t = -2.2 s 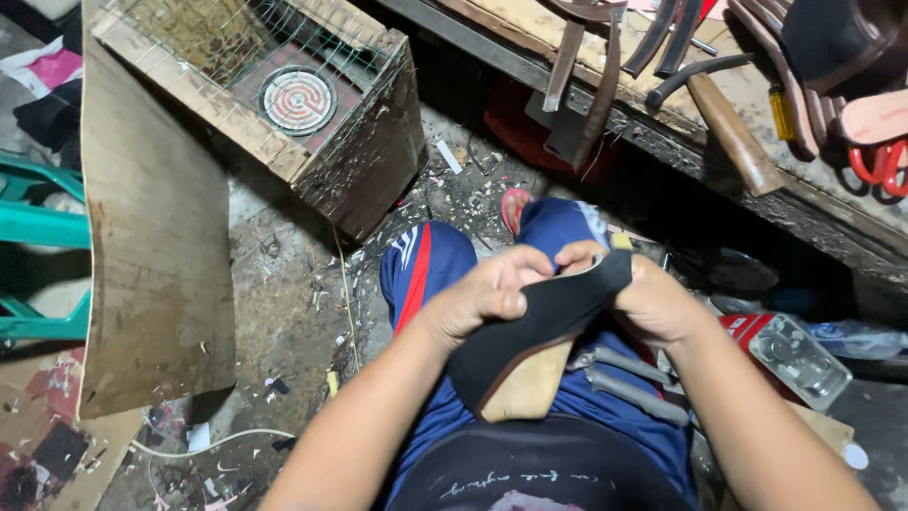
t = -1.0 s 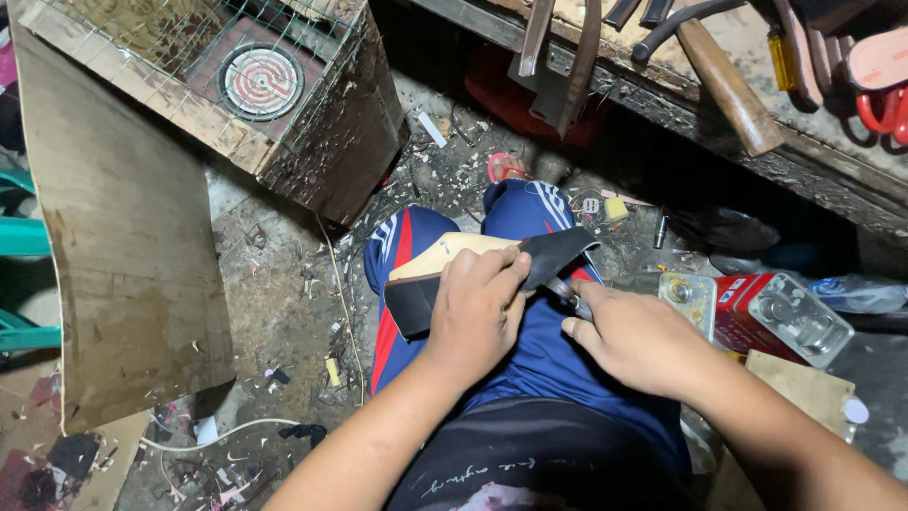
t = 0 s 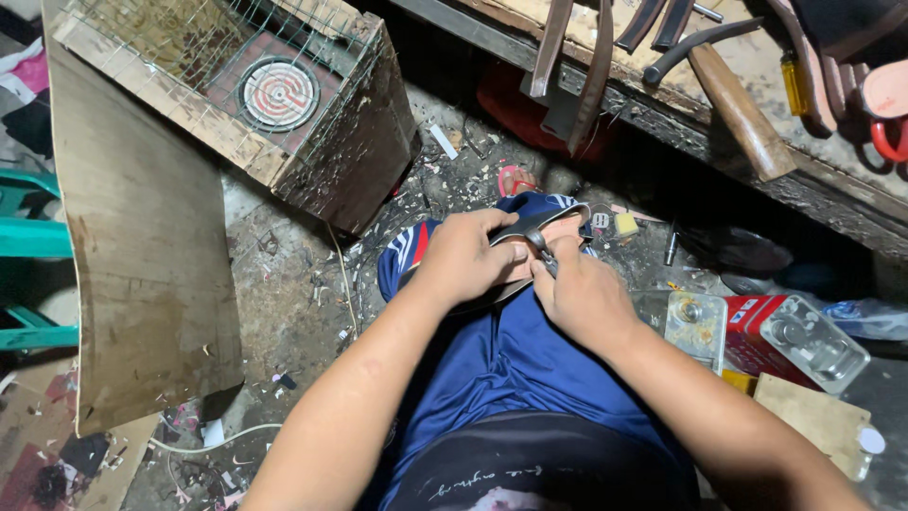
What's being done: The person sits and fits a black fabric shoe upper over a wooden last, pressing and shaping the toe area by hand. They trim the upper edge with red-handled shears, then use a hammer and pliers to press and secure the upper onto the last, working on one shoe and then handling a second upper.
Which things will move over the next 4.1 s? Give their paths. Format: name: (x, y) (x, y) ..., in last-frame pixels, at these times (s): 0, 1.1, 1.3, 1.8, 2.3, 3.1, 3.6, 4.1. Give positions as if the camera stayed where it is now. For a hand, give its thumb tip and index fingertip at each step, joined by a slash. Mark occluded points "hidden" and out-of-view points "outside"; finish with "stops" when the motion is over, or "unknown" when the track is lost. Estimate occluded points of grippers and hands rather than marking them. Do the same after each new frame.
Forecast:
black shoe upper on wooden last: (508, 253) (502, 260) (508, 255) (524, 227) (505, 242) (504, 261) (449, 268) (459, 278)
metal pincers with gray handles: (548, 260) (546, 278) (555, 281) (665, 244) (625, 326) (543, 303) (421, 324) (458, 343)
left hand: (521, 253)/(514, 225) (527, 270)/(528, 232) (531, 266)/(528, 220) (556, 262)/(527, 179) (521, 258)/(512, 210) (505, 265)/(482, 225) (393, 315)/(388, 274) (409, 334)/(422, 296)
right hand: (535, 273)/(559, 252) (542, 297)/(558, 278) (553, 304)/(564, 282) (583, 258)/(607, 233) (596, 316)/(577, 284) (513, 295)/(541, 273) (434, 325)/(447, 305) (480, 356)/(477, 313)

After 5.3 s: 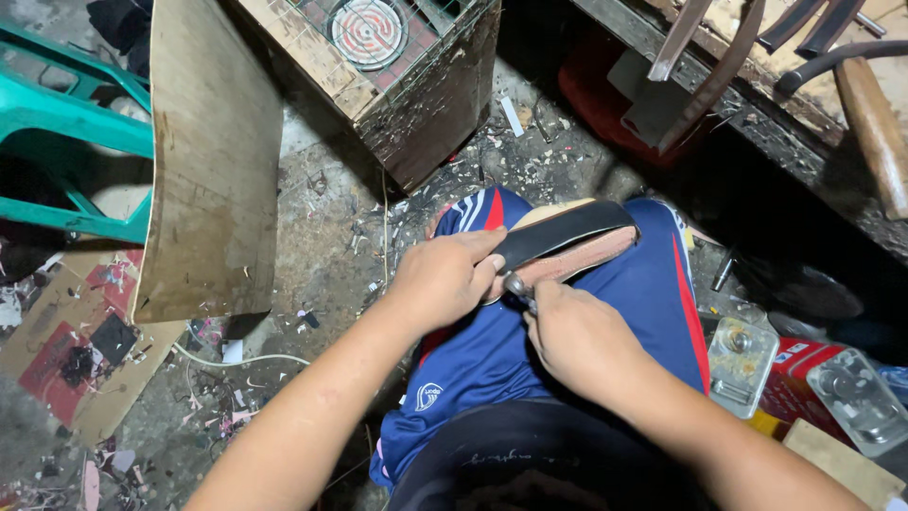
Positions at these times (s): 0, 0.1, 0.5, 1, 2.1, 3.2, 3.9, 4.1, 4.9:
black shoe upper on wooden last: (553, 246) (556, 247) (551, 245) (516, 242) (549, 300) (299, 142) (331, 28) stops
metal pincers with gray handles: (525, 299) (532, 311) (512, 288) (594, 285) (661, 209) (665, 256) (659, 249) stops
left hand: (495, 261)/(502, 232) (493, 261)/(496, 229) (488, 288)/(495, 233) (483, 257)/(474, 204) (469, 380)/(504, 256) (321, 165)/(265, 151) (340, 44)/(324, 39) (339, 45)/(322, 42) (341, 47)/(329, 48)
right hand: (527, 321)/(546, 310) (528, 330)/(551, 313) (512, 300)/(524, 280) (568, 303)/(572, 270) (626, 238)/(614, 192) (647, 259)/(668, 225) (636, 262)/(653, 225) (640, 266)/(656, 231) (640, 263)/(653, 233)

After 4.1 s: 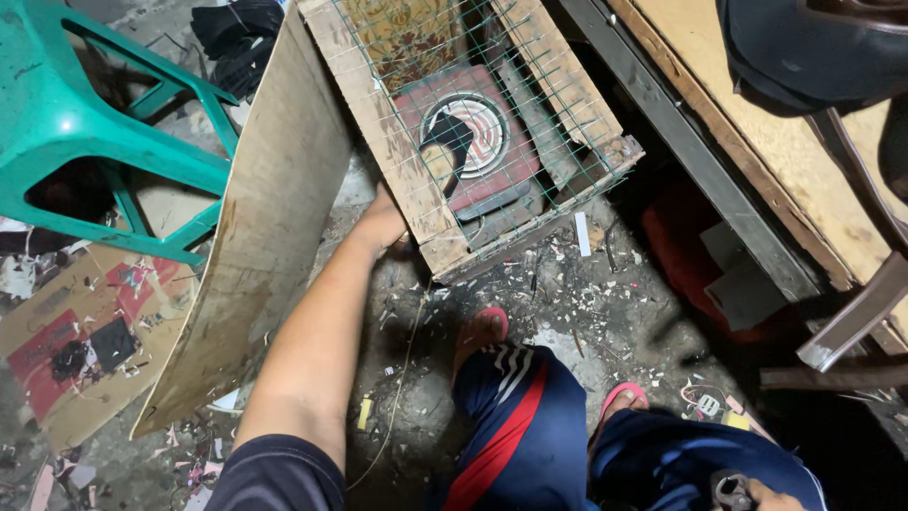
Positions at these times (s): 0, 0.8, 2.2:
black shoe upper on wooden last: (438, 160) (441, 155) outside
metal pincers with gray handles: (735, 497) (734, 496) outside
left hand: (442, 188)/(422, 165) (444, 190)/(427, 173) outside
right hand: (708, 504)/(733, 462) (710, 502)/(730, 465) outside

